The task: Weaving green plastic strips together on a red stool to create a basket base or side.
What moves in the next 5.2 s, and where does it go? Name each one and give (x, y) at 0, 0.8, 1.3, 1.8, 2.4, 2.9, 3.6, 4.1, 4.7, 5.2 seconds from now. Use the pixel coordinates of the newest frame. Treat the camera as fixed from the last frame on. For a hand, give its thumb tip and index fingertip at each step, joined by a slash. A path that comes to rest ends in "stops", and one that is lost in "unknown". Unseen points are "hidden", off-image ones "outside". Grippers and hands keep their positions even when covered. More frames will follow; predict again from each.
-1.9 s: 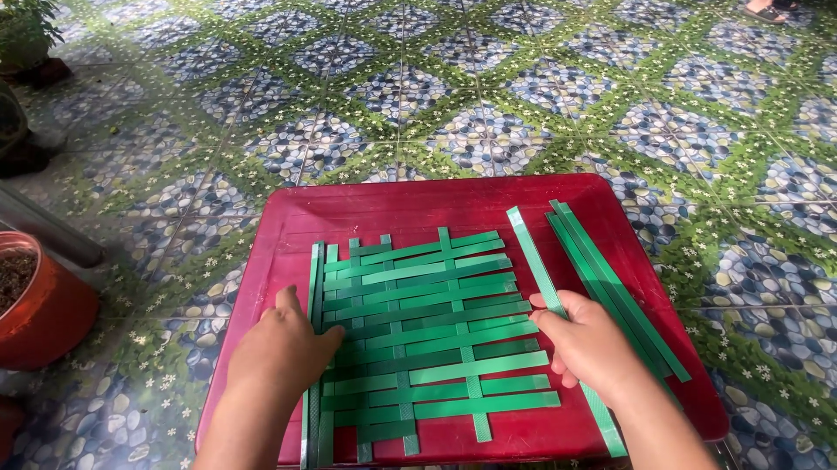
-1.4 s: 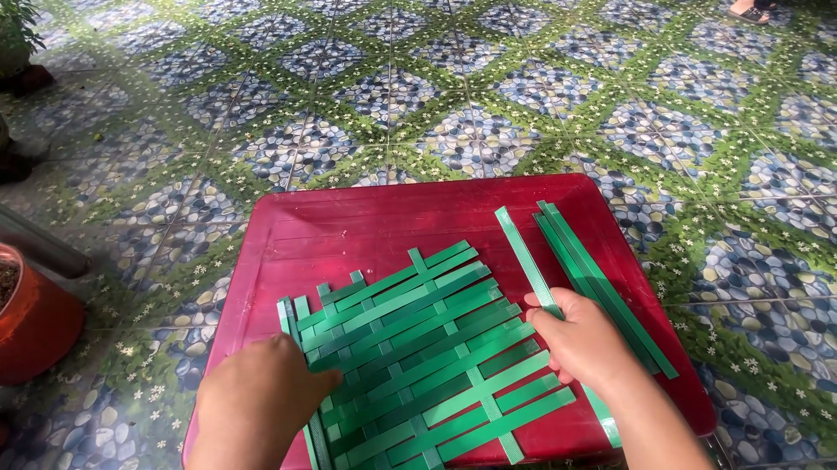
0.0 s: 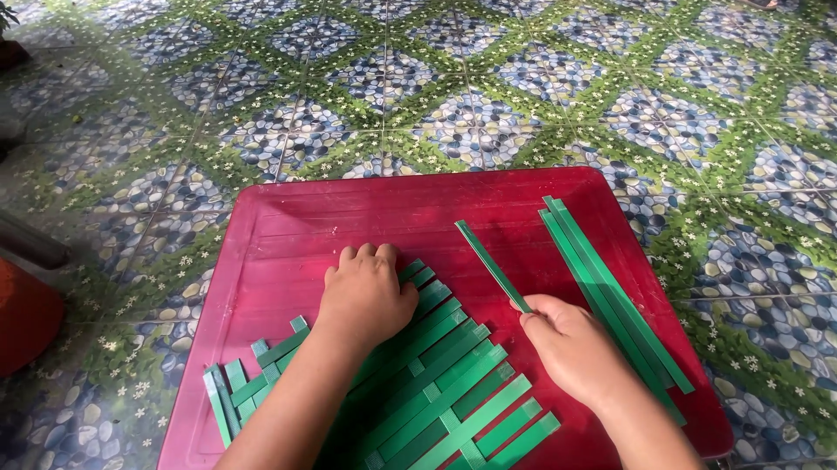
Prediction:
green plastic strip: (532, 317) (514, 313) (512, 314) (510, 314) (504, 324) (505, 325) (510, 328) (512, 327) (505, 321) (504, 321)
left hand: (406, 283)/(389, 268) (399, 280)/(397, 267) (406, 285)/(397, 269) (402, 282)/(399, 277) (406, 288)/(406, 286) (399, 295)/(401, 291) (410, 280)/(410, 288) (414, 272)/(410, 287) (426, 271)/(424, 280) (425, 269)/(423, 283)
right hand: (526, 313)/(520, 298) (506, 314)/(502, 297) (506, 315)/(501, 298) (503, 315)/(501, 297) (503, 326)/(487, 319) (505, 323)/(482, 314) (505, 320)/(477, 314) (508, 317)/(477, 313) (494, 323)/(491, 296) (496, 320)/(489, 298)

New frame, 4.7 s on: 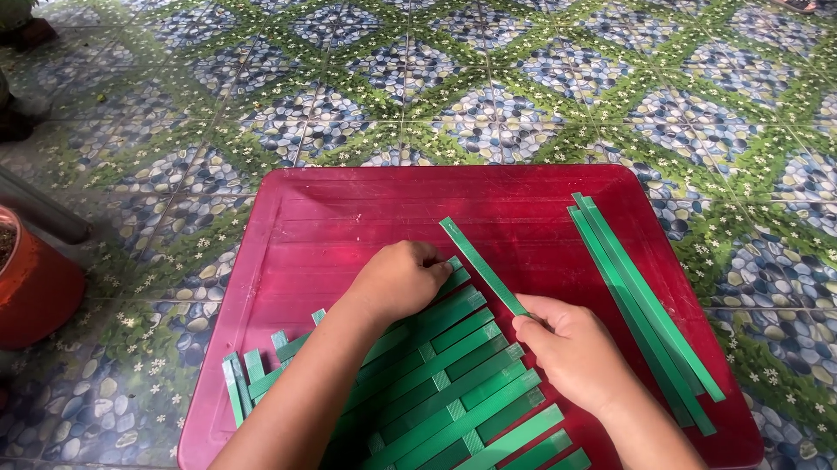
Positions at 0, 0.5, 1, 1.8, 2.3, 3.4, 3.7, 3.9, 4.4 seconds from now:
green plastic strip: (528, 319) (527, 319) (531, 319) (537, 319) (539, 318) (544, 308) (544, 307) (545, 306) (547, 299)
left hand: (447, 265)/(444, 274) (446, 263)/(443, 277) (445, 262)/(443, 277) (456, 301)/(439, 274) (455, 300)/(439, 266) (454, 299)/(442, 289) (452, 296)/(430, 287) (449, 295)/(439, 281) (450, 298)/(445, 279)
right hand: (518, 321)/(513, 293) (519, 318)/(511, 294) (524, 315)/(516, 291) (525, 317)/(515, 293) (526, 316)/(516, 290) (532, 309)/(520, 281) (533, 305)/(518, 280) (534, 304)/(519, 283) (537, 295)/(520, 275)

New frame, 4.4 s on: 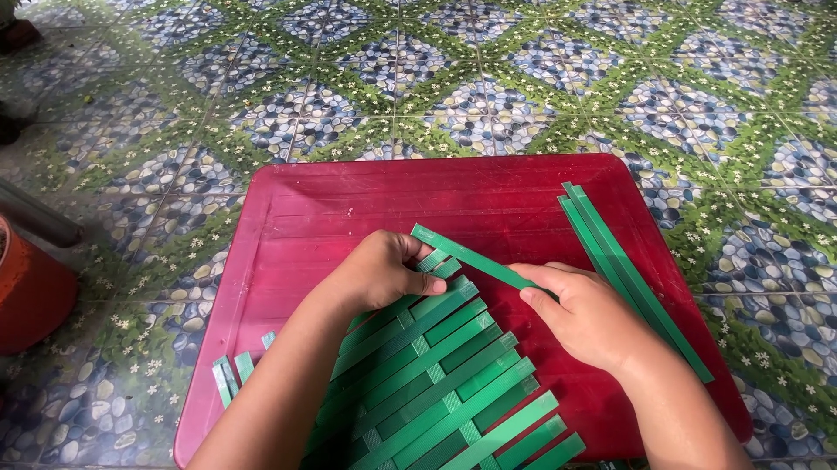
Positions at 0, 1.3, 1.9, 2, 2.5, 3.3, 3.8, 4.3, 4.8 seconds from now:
green plastic strip: (536, 290) (520, 296) (515, 302) (514, 303) (515, 299) (516, 295) (513, 301) stops
left hand: (441, 291)/(435, 273) (438, 297)/(442, 280) (434, 296)/(442, 282) (433, 293)/(440, 281) (436, 293)/(442, 280) (436, 292)/(443, 281) (435, 290)/(442, 278) (451, 313)/(441, 292) (455, 313)/(442, 291)
right hand: (526, 286)/(509, 267) (510, 292)/(495, 269) (506, 301)/(487, 278) (504, 303)/(487, 280) (507, 299)/(490, 276) (512, 293)/(495, 272) (509, 297)/(493, 275) (509, 302)/(493, 279) (506, 305)/(491, 284)

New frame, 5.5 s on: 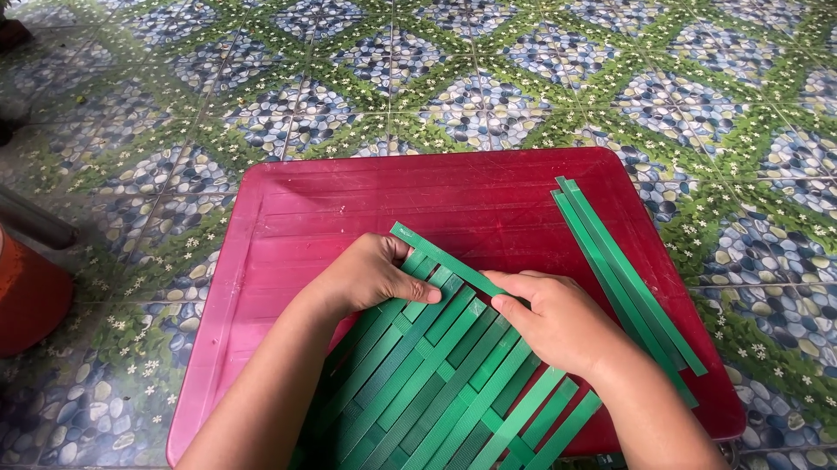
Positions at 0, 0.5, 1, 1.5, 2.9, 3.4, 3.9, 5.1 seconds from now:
woven green strip mat: (385, 392) (385, 392) (384, 392) (383, 390) (393, 390) (395, 415) (395, 415) (406, 300)
green plastic strip: (505, 296) (504, 297) (503, 296) (506, 290) (544, 274) (535, 317) (538, 322) (644, 278)
left hand: (449, 308)/(435, 286) (449, 307)/(437, 284) (452, 309)/(440, 286) (452, 309)/(441, 284) (414, 254)/(395, 250) (372, 266)/(364, 247) outside (385, 203)/(403, 185)
right hand: (497, 297)/(484, 274) (496, 299)/(484, 277) (494, 296)/(482, 273) (496, 291)/(483, 265) (536, 285)/(522, 276) (503, 335)/(520, 296) (509, 327)/(523, 294) (649, 265)/(607, 262)

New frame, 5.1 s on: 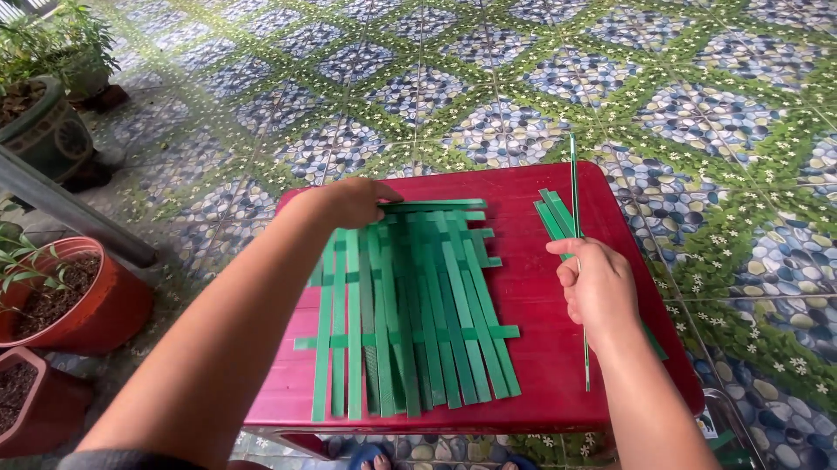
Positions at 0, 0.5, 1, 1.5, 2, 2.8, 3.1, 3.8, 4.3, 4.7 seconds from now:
woven green strip mat: (405, 294) (432, 284) (432, 284) (432, 284) (432, 284) (432, 284) (426, 286) (420, 282) stops
green plastic strip: (578, 261) (563, 255) (523, 286) (463, 297) (361, 287) (344, 293) (356, 301) stops
left hand: (382, 211)/(399, 198) (353, 281)/(348, 269) (358, 316)/(344, 315) (383, 303)/(386, 298) (350, 314)/(348, 317) (334, 321)/(342, 290) (326, 324)/(355, 294) (321, 322)/(348, 298) (323, 321)/(340, 308) (325, 318)/(350, 302)
right hand: (579, 249)/(550, 250) (560, 243)/(542, 246) (519, 265)/(512, 264) (469, 291)/(456, 292) (523, 269)/(511, 262) (519, 331)/(507, 283) (521, 327)/(501, 283) (517, 317)/(502, 284) (519, 319)/(498, 289) (519, 320)/(498, 295)

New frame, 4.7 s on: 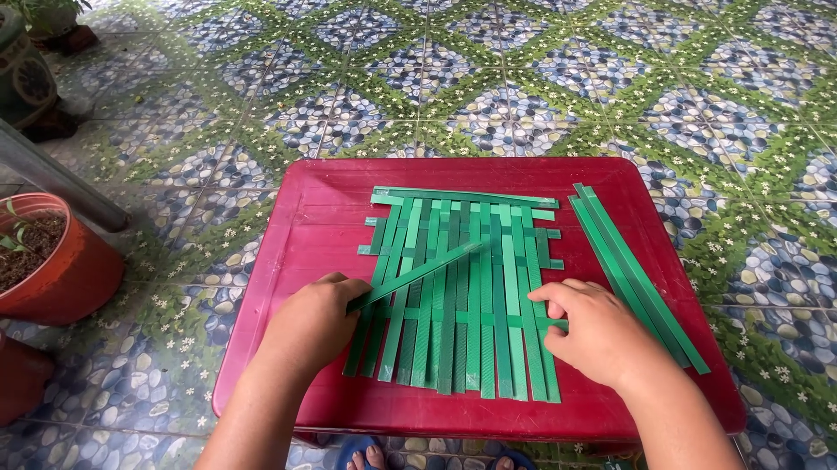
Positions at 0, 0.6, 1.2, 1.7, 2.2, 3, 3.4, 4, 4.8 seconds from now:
green plastic strip: (379, 291) (446, 313) (435, 290) (376, 284) (388, 289) (387, 290) (395, 288) (398, 281) (403, 299)
left hand: (342, 315)/(368, 297) (415, 325)/(432, 307) (374, 275)/(362, 264) (438, 304)/(438, 281) (462, 322)/(462, 302) (463, 327)/(468, 304) (473, 336)/(478, 303) (472, 337)/(463, 336) (478, 345)/(486, 324)
right hand: (559, 331)/(533, 301) (569, 278)/(542, 275) (552, 290)/(538, 279) (508, 315)/(497, 306) (485, 338)/(481, 332) (489, 340)/(487, 335) (487, 343)/(484, 343) (493, 350)/(480, 345) (509, 333)/(490, 329)

